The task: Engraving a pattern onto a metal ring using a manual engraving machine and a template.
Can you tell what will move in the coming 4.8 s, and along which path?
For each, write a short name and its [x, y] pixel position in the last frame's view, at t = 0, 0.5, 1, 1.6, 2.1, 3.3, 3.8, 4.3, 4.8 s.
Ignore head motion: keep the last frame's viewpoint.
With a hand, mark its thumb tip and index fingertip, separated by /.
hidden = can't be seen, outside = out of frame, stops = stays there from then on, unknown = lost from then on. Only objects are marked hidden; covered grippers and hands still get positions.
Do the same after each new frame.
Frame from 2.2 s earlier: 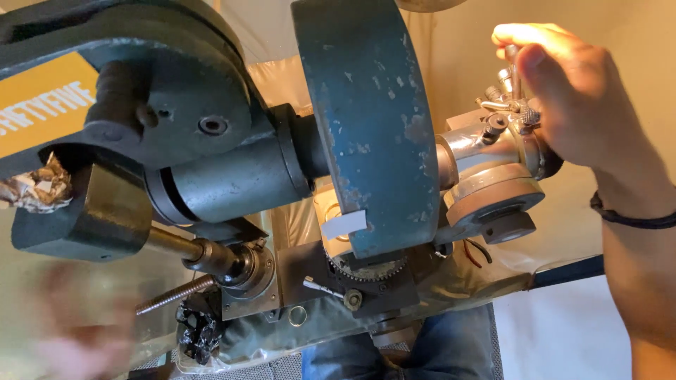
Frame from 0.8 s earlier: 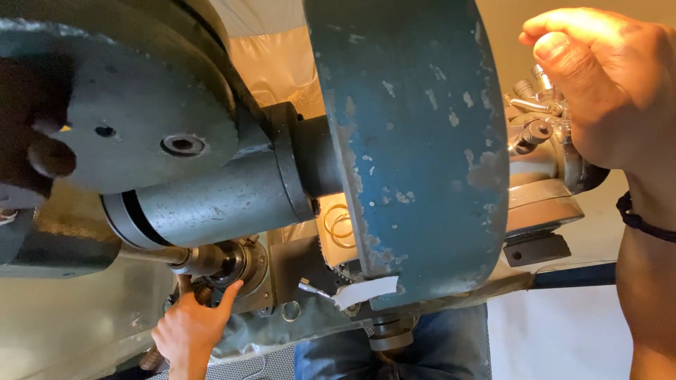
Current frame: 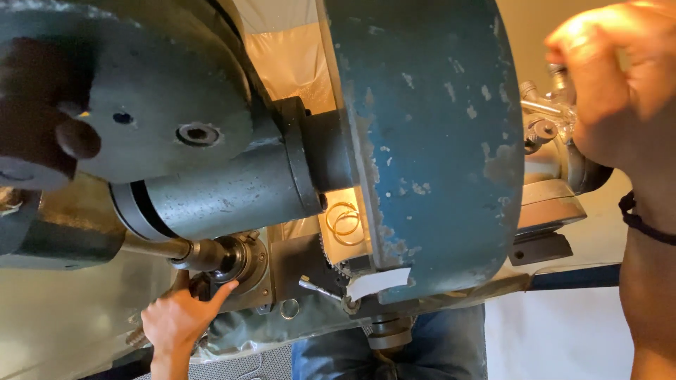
long knurled metal lever: [158, 319] [165, 334] [157, 320] [159, 324] [158, 320] [159, 322] [161, 324] [157, 320] [153, 313]
left hand: [234, 287]/[189, 320] [238, 284]/[199, 319] [233, 286]/[190, 314] [234, 286]/[190, 314] [234, 286]/[191, 317] [235, 285]/[195, 317] [235, 287]/[192, 320] [233, 285]/[193, 291] [231, 287]/[186, 276]
right hand: [577, 33]/[550, 63] [559, 50]/[531, 52] [574, 44]/[547, 51] [567, 47]/[539, 48] [560, 50]/[535, 31] [559, 49]/[529, 38] [561, 52]/[529, 53] [559, 50]/[533, 49] [578, 39]/[550, 46]

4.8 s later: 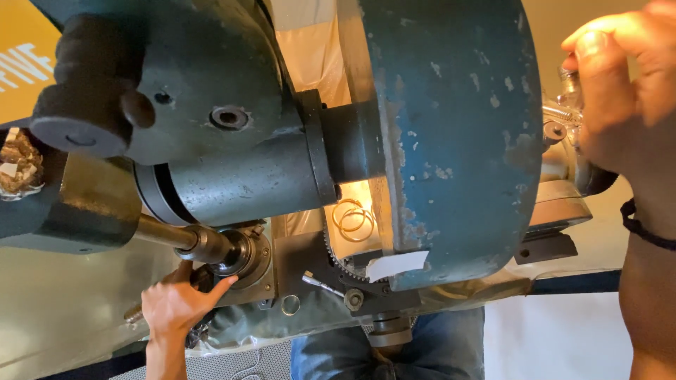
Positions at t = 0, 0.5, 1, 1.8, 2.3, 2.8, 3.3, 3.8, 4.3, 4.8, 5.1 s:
left hand: [234, 280]/[191, 268] [239, 279]/[195, 309] [236, 281]/[193, 256] [235, 278]/[195, 280] [237, 277]/[194, 289] [234, 278]/[189, 287] [240, 279]/[197, 309] [236, 277]/[194, 290] [234, 277]/[194, 278] [239, 279]/[196, 309] [237, 280]/[194, 290]
right hand: [589, 45]/[560, 51] [570, 54]/[545, 55] [570, 54]/[545, 54] [569, 53]/[544, 55] [578, 49]/[553, 53] [574, 54]/[554, 46] [575, 56]/[549, 45] [576, 55]/[550, 48] [588, 51]/[568, 50] [574, 52]/[549, 47] [591, 48]/[564, 52]

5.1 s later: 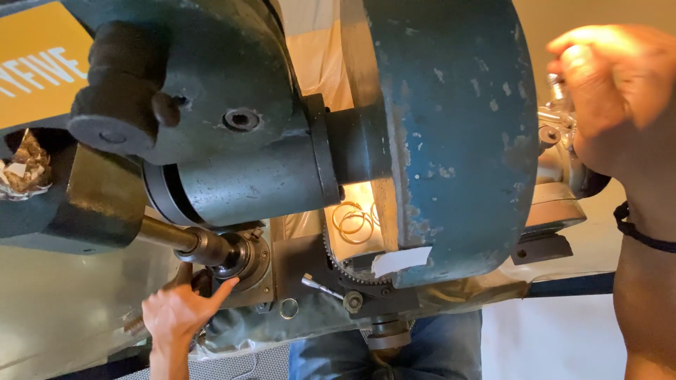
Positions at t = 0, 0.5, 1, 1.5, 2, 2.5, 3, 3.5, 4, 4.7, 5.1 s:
left hand: [235, 283]/[191, 293] [237, 281]/[194, 311] [232, 281]/[188, 274] [237, 281]/[194, 313] [233, 281]/[187, 299] [239, 280]/[196, 312] [236, 281]/[193, 311] [234, 281]/[188, 310] [237, 280]/[195, 312] [232, 281]/[189, 258] [236, 281]/[193, 314]
right hand: [582, 53]/[556, 57] [567, 57]/[544, 49] [575, 53]/[551, 55] [562, 64]/[542, 43] [573, 56]/[548, 57] [563, 58]/[539, 59] [563, 57]/[540, 53] [581, 51]/[554, 55] [564, 58]/[538, 54] [586, 60]/[555, 54] [571, 63]/[542, 38]

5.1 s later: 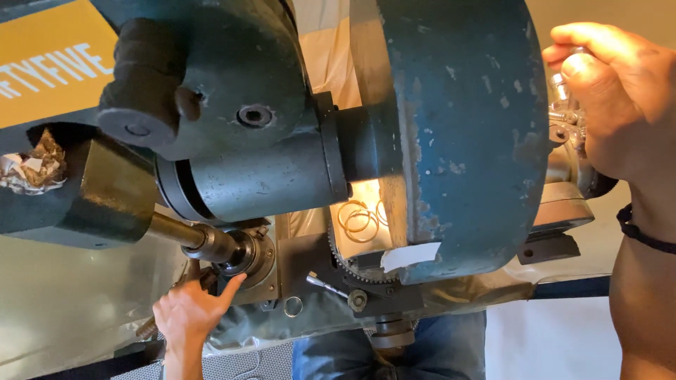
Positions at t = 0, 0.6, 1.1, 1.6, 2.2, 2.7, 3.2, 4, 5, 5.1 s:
long knurled metal lever: [166, 312] [166, 304] [170, 317] [166, 312] [161, 306] [169, 319] [167, 312] [168, 318] [156, 283] [157, 283]
short chrome indexing lever: [561, 87] [563, 87] [562, 87] [561, 88] [570, 87] [561, 88] [559, 87] [559, 88] [573, 75] [573, 77]
left hand: [242, 278]/[199, 309] [240, 278]/[199, 291] [243, 276]/[202, 309] [241, 277]/[198, 307] [238, 278]/[196, 283] [243, 276]/[204, 306] [241, 278]/[199, 310] [242, 276]/[202, 304] [229, 276]/[194, 259] [230, 276]/[193, 254]
right hand: [582, 62]/[552, 38] [581, 56]/[554, 56] [577, 56]/[548, 53] [576, 56]/[549, 54] [592, 52]/[566, 56] [578, 56]/[551, 50] [575, 57]/[550, 51] [574, 57]/[550, 50] [568, 59]/[551, 48] [568, 59]/[560, 67]

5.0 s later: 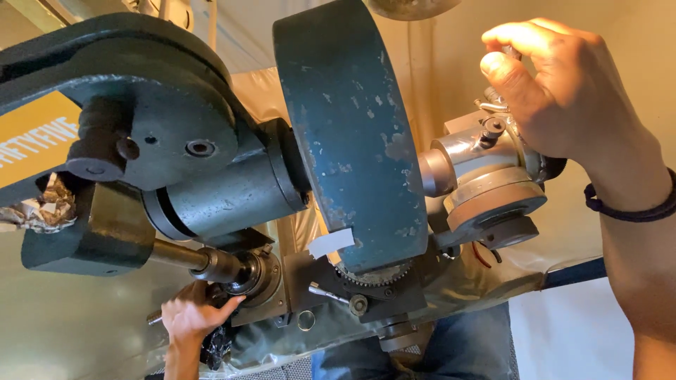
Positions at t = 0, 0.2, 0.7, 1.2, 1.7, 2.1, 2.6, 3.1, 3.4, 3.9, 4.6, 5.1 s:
long knurled metal lever: [174, 308] [175, 308] [175, 308] [181, 326] [188, 335] [187, 334] [188, 336] [182, 330] [186, 335] [185, 335] [185, 334] [191, 339]
short chrome indexing lever: [509, 70] [510, 71] [499, 80] [502, 84] [501, 83] stops
left hand: [242, 296]/[208, 282] [242, 295]/[206, 278] [241, 295]/[210, 283] [248, 297]/[212, 310] [251, 295]/[219, 328] [251, 294]/[217, 323] [252, 295]/[220, 324] [249, 298]/[211, 296] [252, 295]/[218, 328] [252, 295]/[215, 328] [251, 294]/[217, 325] [254, 293]/[220, 324]
right hand: [497, 57]/[489, 48] [499, 57]/[500, 64] [505, 55]/[496, 62] [503, 57]/[488, 49] [502, 58]/[484, 51] [505, 56]/[485, 51] [504, 54]/[483, 54] [510, 46]/[494, 52] [505, 55]/[486, 56] [509, 51]/[488, 51] [501, 59]/[486, 50] [503, 57]/[484, 56]

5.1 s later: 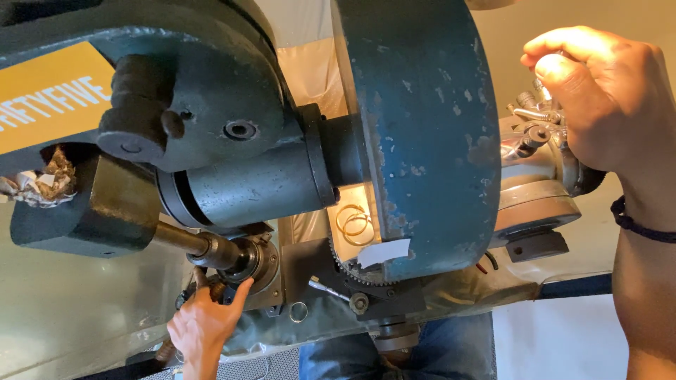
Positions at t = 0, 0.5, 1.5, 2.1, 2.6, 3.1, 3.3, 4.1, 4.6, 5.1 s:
left hand: [249, 282]/[212, 311] [247, 282]/[211, 310] [248, 283]/[213, 312] [247, 282]/[210, 313] [245, 285]/[206, 313] [245, 284]/[206, 315] [248, 283]/[210, 316] [246, 285]/[207, 316] [251, 284]/[205, 284] [247, 285]/[210, 308]
right hand: [552, 63]/[526, 61] [555, 60]/[526, 58] [556, 59]/[529, 54] [557, 61]/[528, 57] [564, 51]/[541, 59] [557, 60]/[534, 56] [557, 60]/[533, 54] [560, 59]/[537, 57] [559, 60]/[531, 55] [557, 60]/[532, 54]

